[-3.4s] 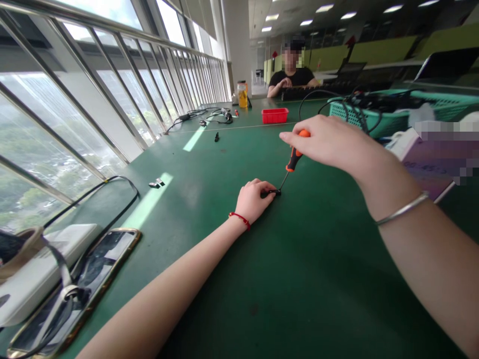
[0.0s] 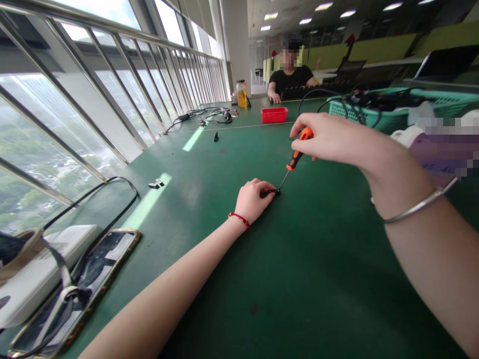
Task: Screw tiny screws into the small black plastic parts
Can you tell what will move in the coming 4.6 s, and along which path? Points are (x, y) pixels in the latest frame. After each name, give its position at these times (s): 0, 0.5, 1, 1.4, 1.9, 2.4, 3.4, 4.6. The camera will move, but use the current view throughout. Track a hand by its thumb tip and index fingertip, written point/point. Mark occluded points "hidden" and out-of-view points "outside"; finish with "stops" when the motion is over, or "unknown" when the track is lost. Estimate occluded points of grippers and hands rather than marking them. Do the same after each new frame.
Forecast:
orange and black screwdriver: (295, 160) (291, 159) (291, 155) (297, 155) (297, 149) (300, 144) (289, 158) (288, 156)
left hand: (272, 194)/(275, 192) (272, 194)/(274, 191) (286, 203)/(281, 185) (268, 198)/(287, 185) (274, 200)/(279, 184) (275, 199)/(268, 191) (270, 191)/(274, 190) (269, 192)/(273, 190)
right hand: (294, 145)/(292, 143) (288, 147)/(291, 146) (286, 138)/(300, 141) (294, 134)/(302, 137) (292, 133)/(300, 139) (301, 123)/(307, 131) (286, 139)/(291, 146) (283, 136)/(289, 145)

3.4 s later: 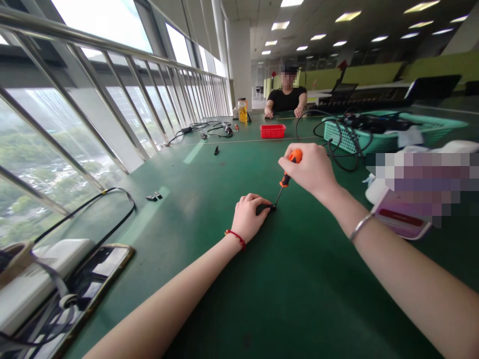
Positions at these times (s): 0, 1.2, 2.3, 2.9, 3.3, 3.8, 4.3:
right hand: (283, 160)/(288, 167) (280, 158)/(287, 165) (277, 163)/(285, 168) (280, 165)/(283, 167) (281, 168)/(282, 163) (278, 169)/(280, 162) (277, 158)/(287, 170)

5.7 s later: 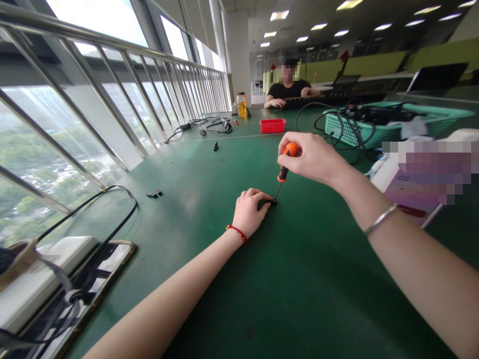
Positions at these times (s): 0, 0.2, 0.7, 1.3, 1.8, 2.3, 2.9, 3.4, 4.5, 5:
orange and black screwdriver: (284, 172) (286, 173) (284, 174) (311, 195) (301, 202) (280, 195) (280, 196) (282, 197) (280, 198) (290, 191)
small black plastic part: (267, 202) (267, 202) (267, 203) (269, 203) (266, 204) (276, 201) stops
right hand: (277, 160)/(281, 159) (273, 161)/(282, 164) (278, 164)/(282, 162) (313, 187)/(324, 182) (306, 210)/(298, 206) (281, 204)/(278, 201) (282, 204)/(278, 201) (282, 204)/(280, 202) (283, 208)/(280, 205) (290, 199)/(284, 197)

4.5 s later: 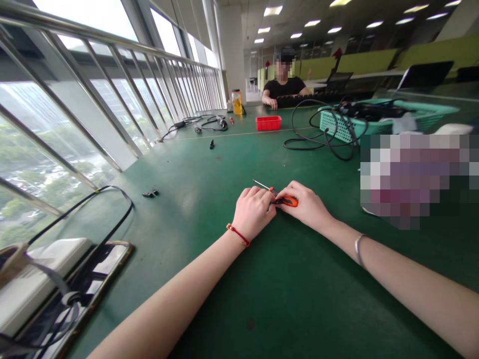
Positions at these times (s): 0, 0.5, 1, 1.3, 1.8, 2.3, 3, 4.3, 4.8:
orange and black screwdriver: (278, 194) (287, 187) (283, 187) (285, 184) (284, 182) (284, 191) stops
small black plastic part: (275, 202) (273, 201) (272, 198) (276, 195) (276, 195) (280, 203) (271, 202) (156, 207) (158, 207)
left hand: (271, 205)/(273, 205) (266, 203)/(270, 202) (272, 201)/(273, 197) (274, 199)/(273, 196) (273, 199)/(272, 198) (278, 209)/(278, 208) (275, 206)/(276, 205) (153, 204)/(146, 207) (158, 206)/(149, 209)
right hand: (280, 204)/(277, 201) (287, 195)/(281, 194) (280, 200)/(277, 197) (282, 197)/(279, 195) (282, 196)/(279, 194) (283, 203)/(280, 199) (289, 194)/(283, 193) (288, 198)/(282, 197) (288, 198)/(282, 197)

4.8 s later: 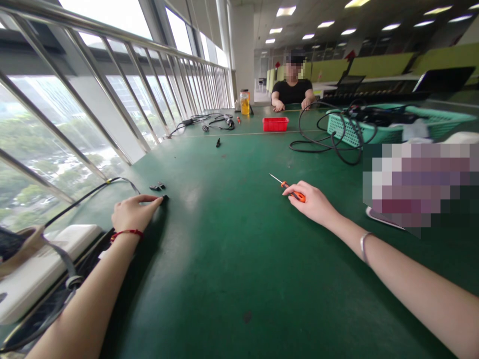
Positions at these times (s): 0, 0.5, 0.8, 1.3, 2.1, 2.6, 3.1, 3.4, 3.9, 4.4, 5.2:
orange and black screwdriver: (290, 189) (291, 187) (290, 189) (301, 192) (301, 197) (301, 197) (301, 197) (304, 192) (301, 192) (299, 193) (303, 202)
small black plastic part: (164, 199) (165, 199) (212, 201) (262, 198) stops
left hand: (164, 198)/(155, 201) (166, 202)/(159, 202) (216, 201)/(217, 200) (262, 200)/(267, 193) (264, 198)/(266, 198) stops
right hand: (290, 198)/(285, 197) (292, 199)/(286, 192) (286, 196)/(284, 189) (293, 191)/(302, 191) (296, 196)/(304, 195) (295, 195)/(304, 195) (295, 195)/(303, 196) (299, 185)/(308, 191) (290, 193)/(306, 184) (289, 196)/(301, 186) (289, 194)/(294, 193)

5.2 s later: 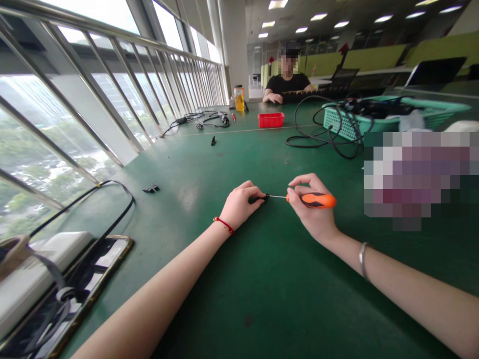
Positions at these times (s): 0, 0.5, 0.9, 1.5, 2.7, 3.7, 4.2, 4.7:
right hand: (287, 192)/(293, 190) (287, 193)/(293, 190) (286, 194)/(293, 197) (285, 195)/(291, 198) (292, 195)/(297, 203) (288, 193)/(300, 184) (288, 193)/(302, 178) (289, 193)/(302, 179)

